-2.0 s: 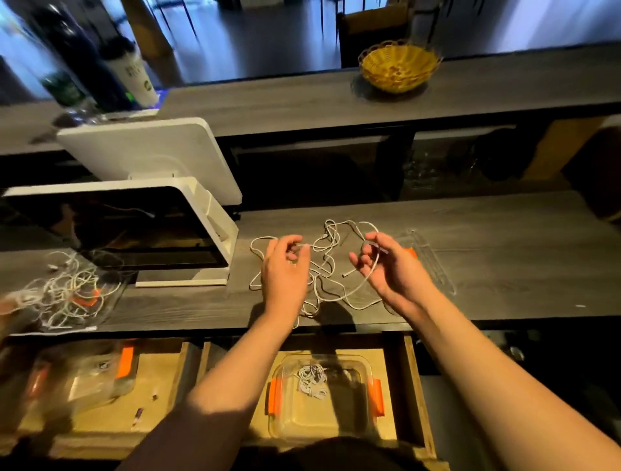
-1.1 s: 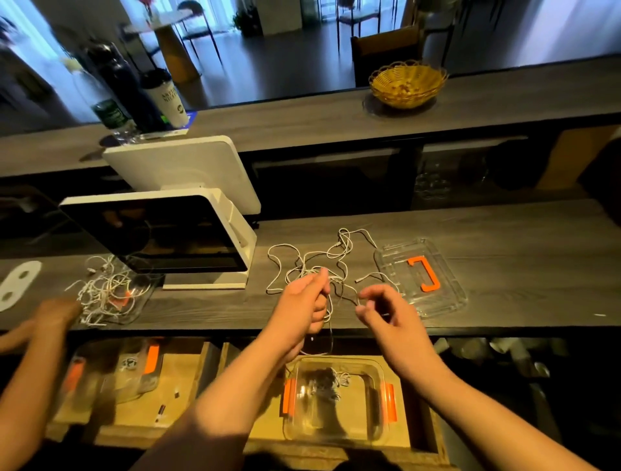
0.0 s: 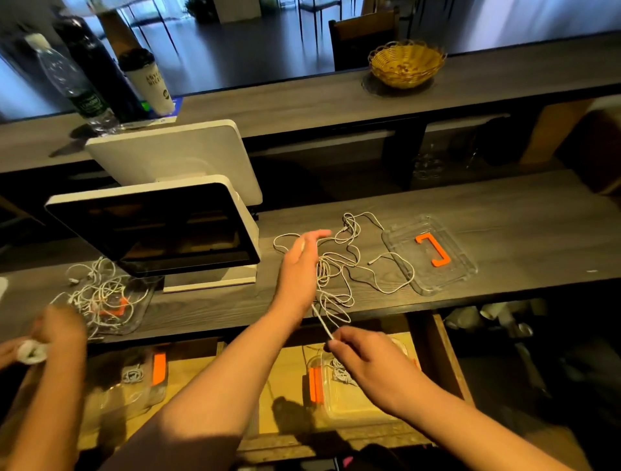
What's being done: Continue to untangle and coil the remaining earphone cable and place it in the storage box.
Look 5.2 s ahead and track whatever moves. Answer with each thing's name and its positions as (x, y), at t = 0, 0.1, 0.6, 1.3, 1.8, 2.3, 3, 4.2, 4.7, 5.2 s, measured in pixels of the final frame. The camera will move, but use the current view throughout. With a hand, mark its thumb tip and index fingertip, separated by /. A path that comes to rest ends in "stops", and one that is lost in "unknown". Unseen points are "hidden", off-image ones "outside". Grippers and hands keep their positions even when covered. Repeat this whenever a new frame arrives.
white cable: (328, 303) (329, 312) (347, 297) (345, 320) (379, 309) (333, 291) (393, 308) (353, 310) (362, 290) (336, 291)
left hand: (311, 232)/(333, 231) (335, 259)/(355, 269) (355, 281)/(373, 294) (353, 266)/(374, 291) (393, 318)/(411, 340) (296, 245)/(327, 236) (418, 310)/(397, 337) (354, 249)/(374, 259) (369, 258)/(389, 266) (315, 235)/(338, 233)
right hand: (327, 340)/(328, 355) (326, 334)/(331, 347) (378, 296)/(386, 307) (350, 333)/(345, 329) (401, 273)/(400, 281) (364, 326)/(356, 332) (394, 301)/(409, 292) (362, 334)/(365, 342) (392, 258)/(397, 264) (343, 336)/(356, 347)

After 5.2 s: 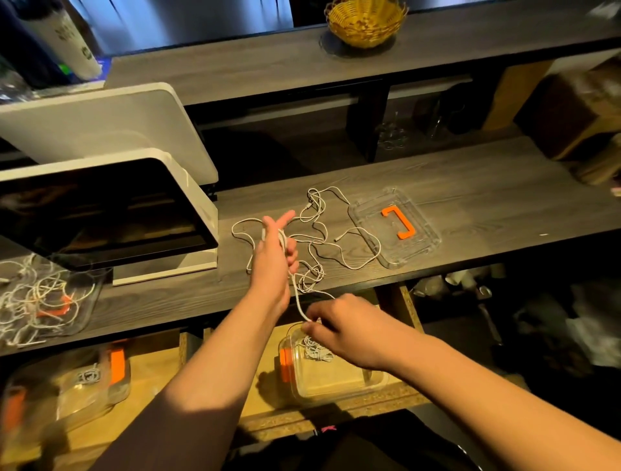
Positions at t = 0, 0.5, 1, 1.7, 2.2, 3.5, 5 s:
white cable: (293, 274) (317, 273) (293, 265) (302, 280) (335, 279) (393, 321) (386, 306)
left hand: (267, 215)/(295, 211) (323, 252)/(344, 260) (299, 236)/(325, 247) (284, 244)/(317, 240) (339, 247)/(362, 270) (398, 265)/(423, 316) (355, 260)/(375, 286)
right hand: (301, 322)/(316, 333) (341, 258)/(349, 264) (304, 318)/(307, 325) (331, 288)/(325, 277) (341, 304)/(338, 307) (399, 290)/(407, 280) (395, 302)/(392, 323)

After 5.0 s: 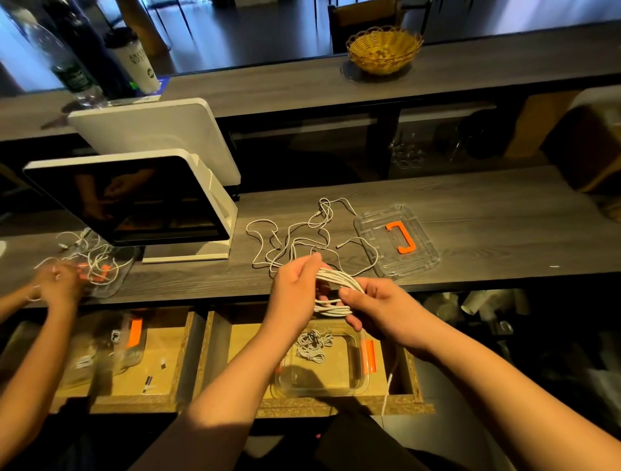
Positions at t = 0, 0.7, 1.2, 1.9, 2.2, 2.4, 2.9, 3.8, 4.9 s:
white cable: (335, 292) (333, 278) (363, 298) (348, 295) (363, 273) (351, 256) (344, 271) (358, 279) (368, 280)
left hand: (317, 251)/(331, 275) (301, 241)/(314, 277) (355, 255)/(341, 301) (345, 261)/(331, 302) (350, 263)/(360, 275) (343, 267)/(348, 266) (344, 285)/(352, 271) (353, 276)/(363, 279) (372, 282)/(373, 278)
right hand: (338, 287)/(336, 307) (333, 303)/(331, 316) (364, 266)/(362, 268) (352, 279)/(349, 279) (365, 270)/(356, 267) (363, 275)/(365, 269) (353, 278)/(349, 278) (374, 268)/(367, 265) (387, 272)/(384, 267)

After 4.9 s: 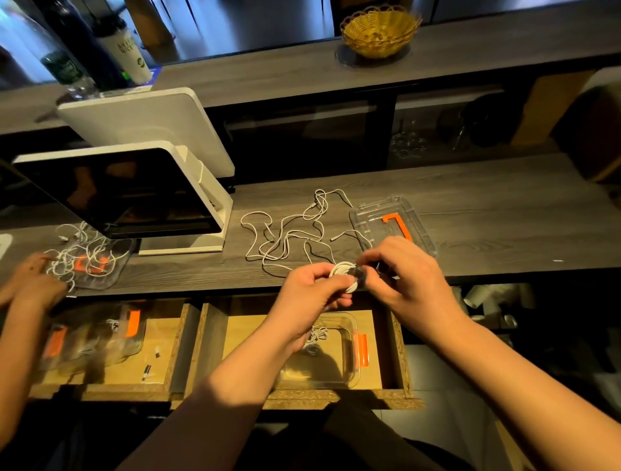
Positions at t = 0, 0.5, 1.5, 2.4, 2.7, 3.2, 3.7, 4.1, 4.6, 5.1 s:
white cable: (344, 277) (346, 271) (319, 282) (295, 306) (309, 321) (309, 341) (309, 361) stops
white cable: (317, 226) (317, 226) (317, 226) (317, 226) (317, 226) (317, 226) (311, 244) (314, 256) (285, 259) (283, 248)
left hand: (350, 279)/(353, 275) (347, 277)/(356, 267) (301, 281)/(299, 295) (273, 291)/(266, 281) (281, 304)/(281, 300) (284, 291)/(286, 286) (319, 267)/(319, 257) (290, 249)/(284, 266) (273, 240)/(269, 254) (248, 228)/(251, 242)
right hand: (362, 269)/(361, 264) (358, 271)/(356, 253) (308, 273)/(308, 279) (278, 293)/(277, 296) (299, 315)/(296, 306) (316, 265)/(327, 246) (311, 235)/(306, 239) (349, 231)/(343, 231) (273, 248)/(270, 261) (287, 258)/(283, 275)

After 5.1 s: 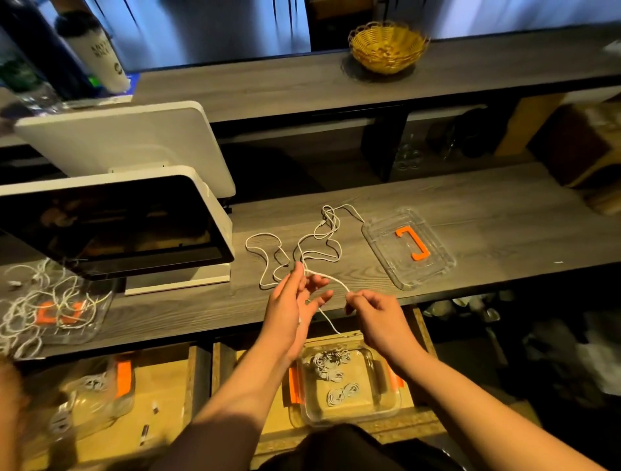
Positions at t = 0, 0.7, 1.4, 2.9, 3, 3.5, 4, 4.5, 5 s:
white cable: (325, 278) (320, 319) (330, 291) (318, 274) (312, 273) (338, 292) (316, 270) (322, 286) (356, 286)
left hand: (305, 264)/(313, 280) (323, 277)/(343, 279) (335, 282)/(351, 285) (300, 244)/(325, 231) (291, 241)/(313, 226) (339, 260)/(361, 299) (308, 239)/(335, 231) (310, 227)/(330, 222) (382, 282)/(375, 310)
right hand: (349, 293)/(347, 313) (318, 339)/(327, 357) (361, 288)/(366, 302) (346, 303)/(353, 314) (336, 312)/(344, 324) (343, 290)/(348, 284) (373, 257)/(372, 266) (330, 315)/(343, 326) (358, 272)/(375, 270)

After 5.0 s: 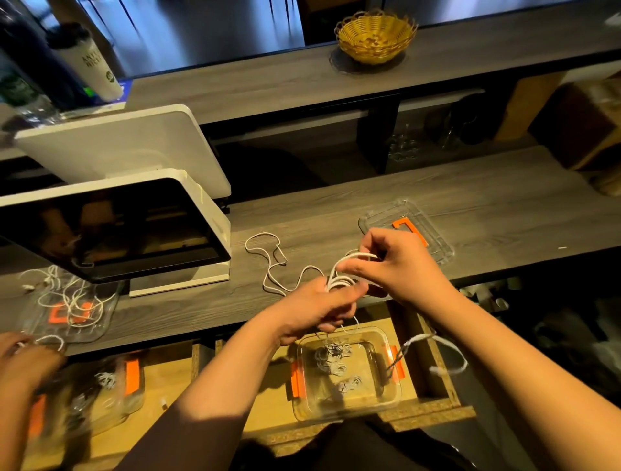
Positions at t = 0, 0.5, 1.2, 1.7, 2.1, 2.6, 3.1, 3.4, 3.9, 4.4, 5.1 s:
white cable: (342, 280) (292, 260) (335, 311) (319, 296) (282, 296) (322, 300) (344, 306) (367, 286) (407, 298) (410, 296) (396, 301)
left hand: (364, 274)/(360, 302) (265, 236)/(292, 222) (348, 271)/(364, 299) (309, 266)/(340, 262) (255, 269)/(277, 255) (319, 264)/(343, 290) (354, 278)/(366, 286) (350, 253)/(385, 250) (393, 252)/(409, 267) (390, 258)/(401, 301) (380, 260)/(383, 306)
right hand: (339, 266)/(358, 263) (344, 278)/(345, 299) (338, 287)/(353, 285) (341, 302)/(345, 310) (338, 321)/(332, 314) (320, 326)/(314, 327) (363, 271)/(377, 289) (361, 295)/(354, 303) (411, 315)/(409, 320) (423, 282)/(417, 294) (407, 319)/(405, 320)

